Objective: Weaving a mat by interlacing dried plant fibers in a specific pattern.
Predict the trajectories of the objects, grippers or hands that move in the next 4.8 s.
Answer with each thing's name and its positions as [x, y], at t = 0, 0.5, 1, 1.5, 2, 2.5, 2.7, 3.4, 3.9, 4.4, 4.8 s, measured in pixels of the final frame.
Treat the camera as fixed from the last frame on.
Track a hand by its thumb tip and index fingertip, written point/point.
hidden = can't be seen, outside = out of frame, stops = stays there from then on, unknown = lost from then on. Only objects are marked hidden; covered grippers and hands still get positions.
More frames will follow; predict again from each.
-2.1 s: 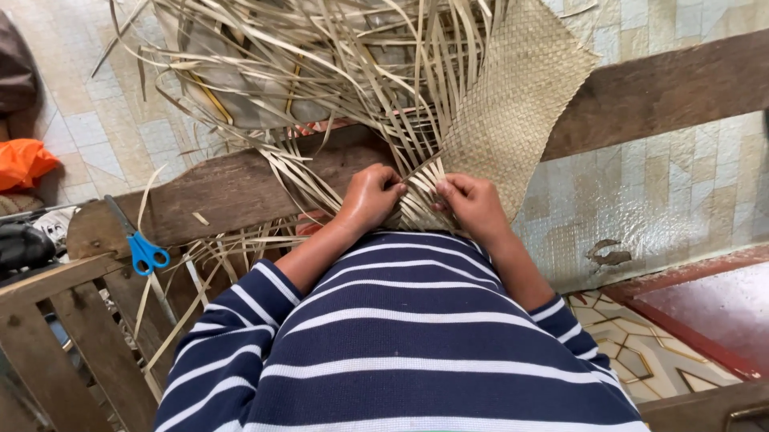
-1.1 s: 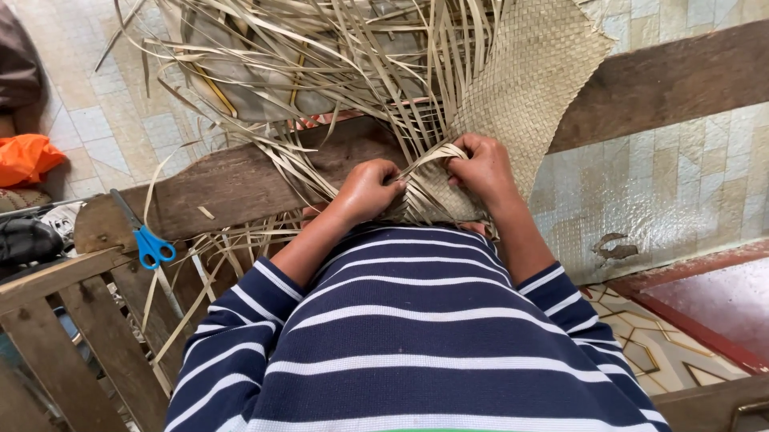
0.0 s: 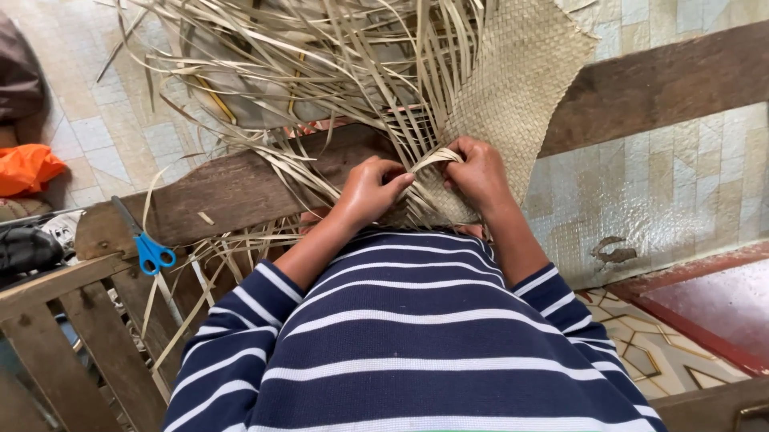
partly woven mat with loose fiber strips: [502, 102] [501, 97] [503, 97] [500, 91] [501, 100] [505, 108] [507, 110] [512, 100] [520, 93] [516, 100] [511, 95]
left hand: [411, 180]/[401, 176] [408, 179]/[403, 177] [413, 177]/[409, 177] [411, 177]/[410, 176] [411, 182]/[414, 178] [411, 181]/[413, 176] [394, 176]/[400, 181] [414, 182]/[409, 179] [422, 180]/[418, 176] [409, 166]/[406, 160] [416, 169]/[414, 163]
right hand: [453, 171]/[442, 163] [445, 145]/[451, 155] [438, 160]/[448, 162] [406, 163]/[411, 161] [424, 209]/[431, 206] [422, 200]/[433, 196] [426, 205]/[431, 200] [405, 144]/[404, 147] [416, 152]/[429, 152] [433, 194]/[443, 199] [435, 172]/[445, 165]

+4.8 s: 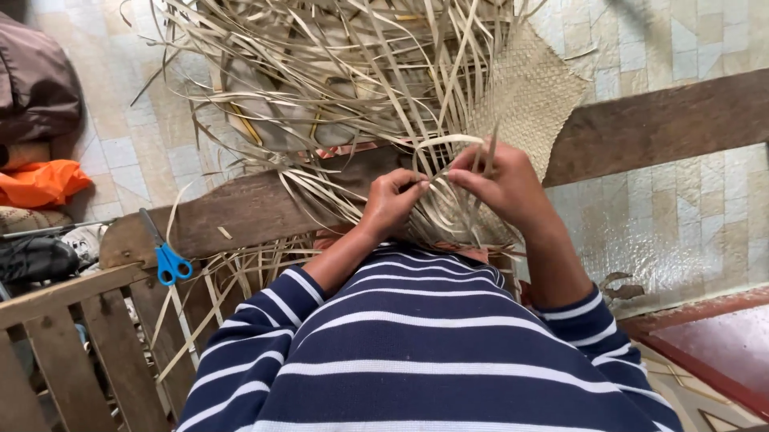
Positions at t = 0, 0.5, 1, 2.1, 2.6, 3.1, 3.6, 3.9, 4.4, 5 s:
partly woven mat with loose fiber strips: [514, 120] [516, 125] [520, 126] [515, 133] [518, 126] [518, 124] [520, 131] [516, 129] [527, 123] [520, 135]
left hand: [427, 186]/[425, 181] [437, 203]/[431, 199] [430, 195]/[422, 197] [439, 190]/[439, 186] [437, 193]/[439, 190] [441, 190]/[434, 191] [440, 185]/[441, 181] [438, 182]/[442, 176] [448, 184]/[444, 189] [439, 182]/[443, 177]
right hand: [445, 186]/[454, 180] [429, 170]/[432, 172] [431, 167]/[441, 166] [443, 202]/[464, 196] [443, 167]/[448, 176] [425, 165]/[441, 162] [453, 201]/[461, 196] [451, 197]/[454, 195] [455, 161]/[460, 155] [459, 204]/[460, 203]

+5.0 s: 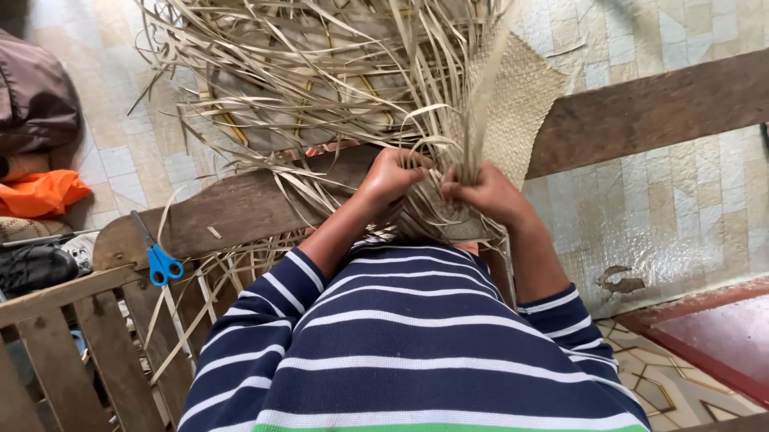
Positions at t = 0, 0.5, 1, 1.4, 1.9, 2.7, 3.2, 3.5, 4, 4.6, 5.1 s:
partly woven mat with loose fiber strips: [500, 122] [498, 119] [505, 103] [499, 107] [499, 111] [487, 127] [485, 121] [497, 116] [498, 117] [488, 126] [486, 123]
left hand: [424, 173]/[429, 168] [426, 169]/[432, 166] [430, 169]/[428, 167] [430, 165]/[428, 162] [426, 158]/[424, 159] [391, 92]/[393, 93] [385, 95]/[388, 102] [462, 139]/[474, 133] [453, 157]/[454, 163] [453, 163]/[452, 166] [420, 211]/[412, 184]
right hand: [442, 192]/[444, 192] [439, 186]/[443, 186] [437, 147]/[445, 140] [424, 156]/[433, 153] [442, 174]/[444, 160] [461, 222]/[468, 218] [476, 179]/[483, 185] [473, 178]/[483, 180] [463, 166]/[458, 169] [540, 255]/[541, 262] [462, 176]/[449, 163]

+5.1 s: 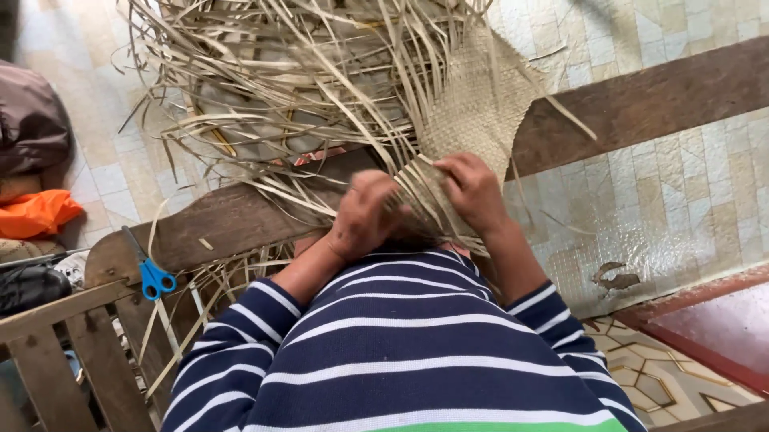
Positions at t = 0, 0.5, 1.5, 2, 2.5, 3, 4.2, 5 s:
partly woven mat with loose fiber strips: [471, 122] [470, 116] [478, 106] [477, 115] [475, 113] [476, 114] [464, 121] [473, 110]
left hand: [410, 211]/[401, 184] [419, 160]/[405, 176] [429, 182]/[427, 176] [392, 55]/[389, 6] [416, 157]/[417, 154] [294, 54]/[300, 65] outside [404, 118]/[391, 119]
right hand: [451, 176]/[438, 163] [428, 163]/[426, 156] [421, 151]/[427, 149] [424, 156]/[421, 150] [418, 155]/[419, 153] [418, 162]/[418, 155] [417, 163]/[413, 158] [415, 173]/[405, 159]

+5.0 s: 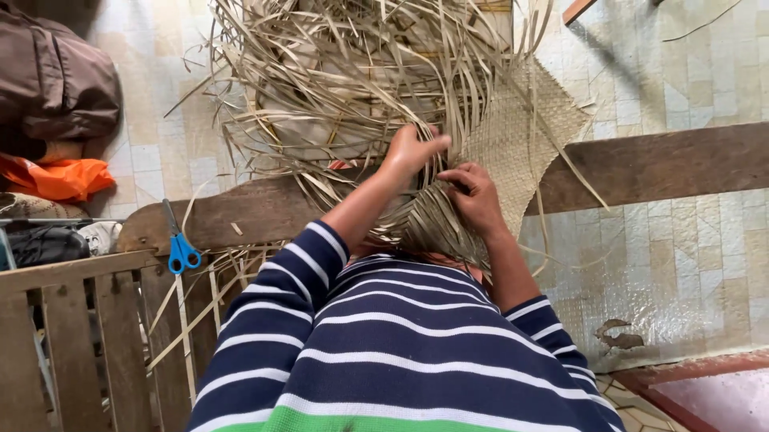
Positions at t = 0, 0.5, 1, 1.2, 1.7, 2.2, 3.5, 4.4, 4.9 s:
left hand: [446, 139]/[433, 139] outside [425, 192]/[407, 193] [421, 193]/[410, 193] [417, 196]/[407, 196] [413, 195]/[413, 196] [429, 206]/[431, 201] [433, 200]/[435, 200] [428, 199]/[430, 199]
right hand: [447, 191]/[441, 177] [449, 181]/[448, 166] [452, 175]/[461, 165] [453, 173]/[461, 165] [447, 176]/[460, 169] [430, 179]/[459, 169] [434, 182]/[434, 180] [445, 219]/[455, 218] [464, 197]/[470, 198]

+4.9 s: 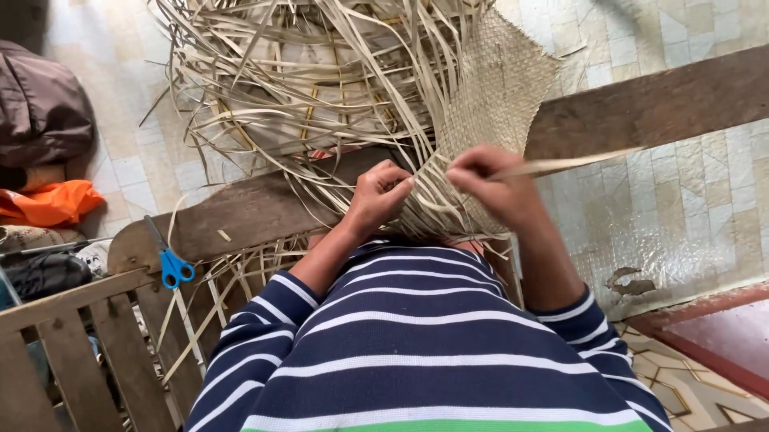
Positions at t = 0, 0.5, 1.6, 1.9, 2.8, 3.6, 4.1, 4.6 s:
left hand: [410, 185]/[412, 184] [401, 185]/[402, 183] [405, 186]/[399, 189] [401, 181]/[397, 186] [403, 171]/[401, 171] [409, 180]/[406, 180] [415, 182]/[413, 177] [412, 183]/[412, 182]
right hand: [444, 181]/[452, 181] [416, 206]/[422, 202] [397, 155]/[404, 156] [431, 213]/[429, 212] [413, 155]/[412, 159] [414, 155]/[418, 150] [435, 177]/[456, 170] [422, 195]/[434, 190]

